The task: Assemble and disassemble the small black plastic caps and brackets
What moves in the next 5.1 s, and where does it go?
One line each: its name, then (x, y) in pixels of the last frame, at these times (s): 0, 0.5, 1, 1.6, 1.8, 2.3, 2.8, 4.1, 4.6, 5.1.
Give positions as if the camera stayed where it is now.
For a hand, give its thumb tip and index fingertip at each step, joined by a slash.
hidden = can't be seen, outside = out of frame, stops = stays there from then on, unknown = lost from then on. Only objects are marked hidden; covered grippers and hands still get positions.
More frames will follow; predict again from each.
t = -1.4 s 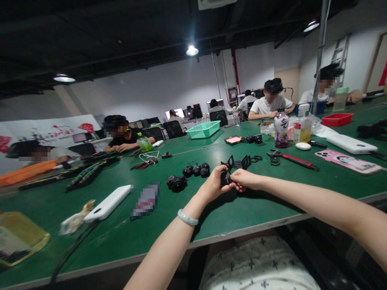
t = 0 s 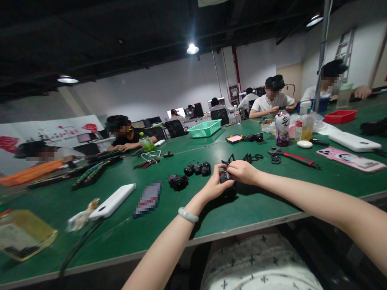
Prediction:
left hand: (232, 183)/(227, 167) (233, 183)/(227, 167) (234, 186)/(229, 168) (235, 188)/(231, 169) (236, 188)/(231, 169) (235, 186)/(229, 167) (235, 184)/(229, 167) (236, 195)/(231, 170) (228, 190)/(228, 181) (230, 191)/(230, 180)
right hand: (229, 175)/(230, 175) (231, 176)/(229, 175) (231, 177)/(230, 179) (233, 178)/(230, 182) (232, 178)/(231, 183) (233, 176)/(229, 172) (229, 176)/(228, 175) (236, 182)/(227, 176) (233, 189)/(230, 178) (233, 189)/(230, 178)

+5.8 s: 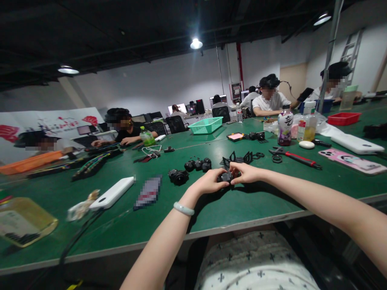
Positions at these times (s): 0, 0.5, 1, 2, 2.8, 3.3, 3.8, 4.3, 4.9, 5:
left hand: (228, 185)/(229, 176) (228, 186)/(229, 176) (228, 186)/(227, 176) (228, 185)/(230, 175) (228, 184)/(230, 172) (228, 184)/(230, 173) (228, 185)/(229, 173) (232, 189)/(232, 170) (232, 188)/(230, 168) (232, 188)/(229, 167)

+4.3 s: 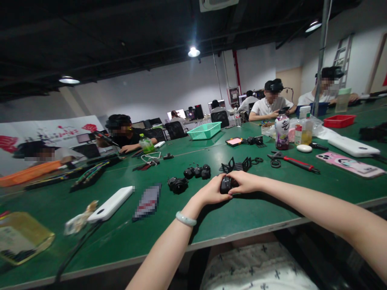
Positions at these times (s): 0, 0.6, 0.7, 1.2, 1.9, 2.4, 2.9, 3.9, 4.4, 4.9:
black plastic cap and bracket assembly: (227, 184) (226, 186) (226, 185) (220, 186) (208, 191) (190, 201) (184, 188) stops
small black plastic cap: (206, 174) (206, 174) (206, 174) (206, 174) (206, 174) (206, 174) (206, 174) (216, 179) (223, 181) (221, 181)
black slotted L-shaped bracket: hidden hidden hidden (219, 175) (219, 175) (219, 175) (219, 175) (217, 177) (227, 175) (225, 176)
left hand: (232, 197)/(232, 177) (233, 196)/(229, 175) (232, 196)/(229, 175) (217, 195)/(226, 179) (196, 197)/(214, 188) (182, 205)/(196, 193) (173, 197)/(188, 187) (201, 178)/(208, 174) (223, 183)/(224, 171) (223, 183)/(222, 175)
right hand: (232, 195)/(225, 181) (231, 195)/(224, 180) (231, 195)/(224, 180) (229, 197)/(226, 185) (226, 196)/(224, 190) (226, 196)/(226, 192) (226, 190)/(223, 189) (227, 177)/(215, 165) (231, 183)/(223, 165) (228, 188)/(221, 168)

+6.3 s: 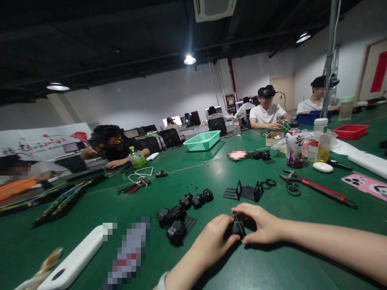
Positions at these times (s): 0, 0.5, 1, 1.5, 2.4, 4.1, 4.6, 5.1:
small black plastic cap: (235, 228) (239, 229) (237, 227) (238, 221) (235, 222) (234, 225) (231, 226) (236, 225)
left hand: (236, 238)/(236, 227) (241, 241)/(239, 232) (240, 240)/(238, 226) (242, 231)/(239, 215) (248, 236)/(242, 206) (246, 240)/(240, 209) (244, 242)/(240, 210) (249, 241)/(244, 210)

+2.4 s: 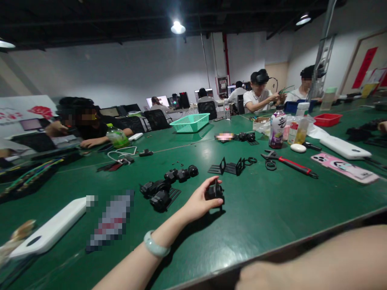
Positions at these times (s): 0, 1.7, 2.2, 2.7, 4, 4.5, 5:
small black plastic cap: (212, 192) (211, 194) (209, 195) (213, 194) (227, 188) (224, 188) (225, 191)
black slotted L-shaped bracket: (219, 196) (218, 198) (215, 200) (219, 199) (231, 192) stops
black plastic ring nut: (248, 163) (248, 163) (248, 163) (248, 163) (251, 160) (244, 171) (233, 188)
left hand: (223, 202)/(220, 178) (220, 205)/(218, 181) (219, 207)/(218, 182) (223, 206)/(222, 182) (231, 199)/(234, 183) stops

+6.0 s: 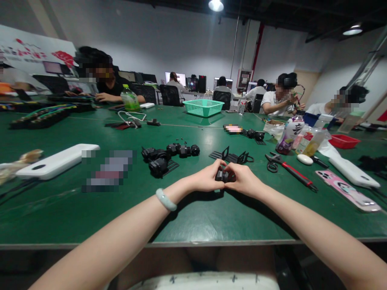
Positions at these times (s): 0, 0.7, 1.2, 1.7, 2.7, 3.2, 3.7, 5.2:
right hand: (226, 185)/(225, 175) (224, 184)/(225, 174) (224, 181)/(226, 174) (225, 183)/(225, 177) (226, 171)/(228, 174) (224, 178)/(226, 173) (225, 181)/(226, 173) (228, 168)/(228, 171)

